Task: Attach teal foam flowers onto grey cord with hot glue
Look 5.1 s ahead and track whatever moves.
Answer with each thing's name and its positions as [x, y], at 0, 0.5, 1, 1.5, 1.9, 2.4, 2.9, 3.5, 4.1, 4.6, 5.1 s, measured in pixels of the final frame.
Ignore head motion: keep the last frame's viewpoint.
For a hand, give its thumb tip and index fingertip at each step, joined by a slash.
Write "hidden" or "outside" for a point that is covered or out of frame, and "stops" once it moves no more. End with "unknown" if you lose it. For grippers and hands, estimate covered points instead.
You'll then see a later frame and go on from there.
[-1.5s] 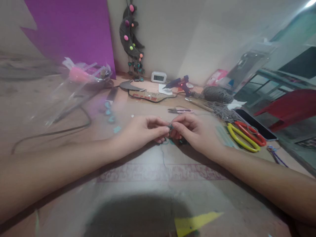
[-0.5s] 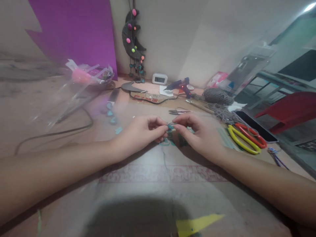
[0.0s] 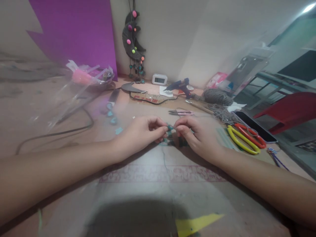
right hand: [175, 127]/[175, 130] [174, 127]/[175, 131] [174, 129]/[175, 133] [172, 129]/[178, 135] [173, 127]/[175, 132] [171, 130]/[171, 130] [172, 128]/[172, 131] [172, 127]/[171, 132] [176, 126]/[178, 132] [175, 128]/[178, 138] [173, 126]/[174, 131]

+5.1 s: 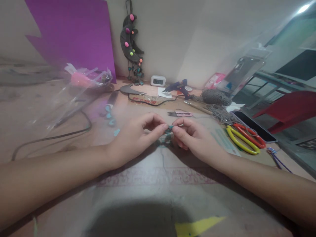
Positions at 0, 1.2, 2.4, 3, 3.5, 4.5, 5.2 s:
grey cord with teal foam flowers: [170, 130] [169, 128] [169, 128] [170, 129] [170, 128] [166, 124] [167, 125]
right hand: [171, 128]/[172, 132] [170, 129]/[172, 135] [170, 129]/[172, 134] [170, 130]/[173, 137] [170, 130]/[172, 136] [183, 124]/[176, 121] [181, 128]/[179, 126]

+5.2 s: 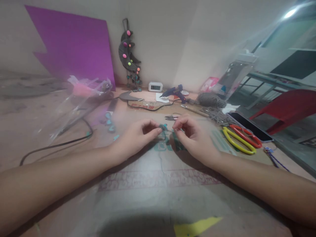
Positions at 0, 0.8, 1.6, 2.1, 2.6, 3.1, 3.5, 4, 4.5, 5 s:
right hand: [177, 131]/[175, 130] [176, 126]/[177, 124] [175, 131]/[173, 127] [175, 131]/[172, 130] [175, 133]/[174, 132] [173, 129]/[172, 128] [176, 122]/[175, 139] [171, 128]/[173, 131] [168, 132]/[166, 134] [167, 134]/[167, 139]

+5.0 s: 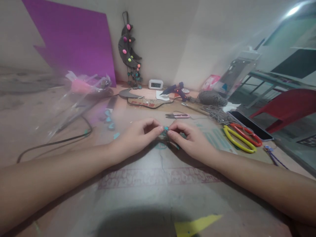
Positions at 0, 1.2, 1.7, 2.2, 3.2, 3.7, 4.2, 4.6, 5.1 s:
grey cord with teal foam flowers: [166, 130] [163, 126] [162, 123] [161, 122] [162, 124] [160, 120] stops
blue hot glue gun: [174, 89] [174, 89] [174, 89] [174, 87] [197, 119] [191, 121] [190, 123] stops
left hand: [164, 128]/[161, 136] [162, 125]/[157, 131] [160, 123]/[158, 128] [161, 122]/[157, 127] [160, 125]/[156, 129] [158, 122]/[155, 126] stops
right hand: [168, 132]/[168, 137] [185, 107]/[184, 104] [185, 99]/[185, 89] [175, 93]/[177, 92] [190, 126]/[185, 128] [182, 131]/[183, 132] [181, 130]/[184, 129] [182, 130]/[185, 131] [183, 130]/[187, 132]

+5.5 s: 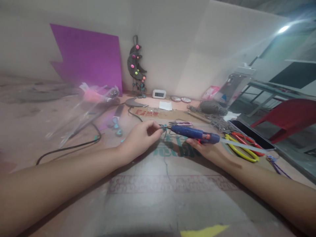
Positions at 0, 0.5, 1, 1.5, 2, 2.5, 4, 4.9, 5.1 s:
blue hot glue gun: [193, 133] [193, 133] [193, 133] [193, 133] [192, 131] [191, 133] hidden [176, 98] [176, 98]
right hand: [185, 138]/[189, 139] [186, 139]/[189, 139] [185, 137]/[189, 138] [186, 137]/[189, 136] [184, 135]/[184, 133] [184, 136]/[184, 136] unknown

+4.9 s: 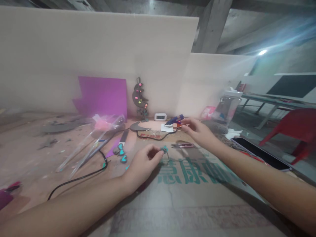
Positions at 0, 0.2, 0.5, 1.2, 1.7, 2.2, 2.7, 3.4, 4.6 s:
left hand: [163, 152]/[161, 156] [162, 150]/[160, 155] [161, 149]/[160, 153] [162, 152]/[161, 156] [163, 152]/[161, 156] [166, 155]/[163, 160] [166, 156]/[163, 160] [167, 158]/[164, 162] [166, 153]/[163, 161]
right hand: [182, 127]/[180, 124] [173, 141]/[169, 137] [168, 163]/[166, 151] [171, 160]/[172, 152] [169, 161]/[172, 156] [173, 155]/[172, 152] [173, 155]/[174, 158] [173, 153]/[172, 157] [174, 156]/[172, 154]

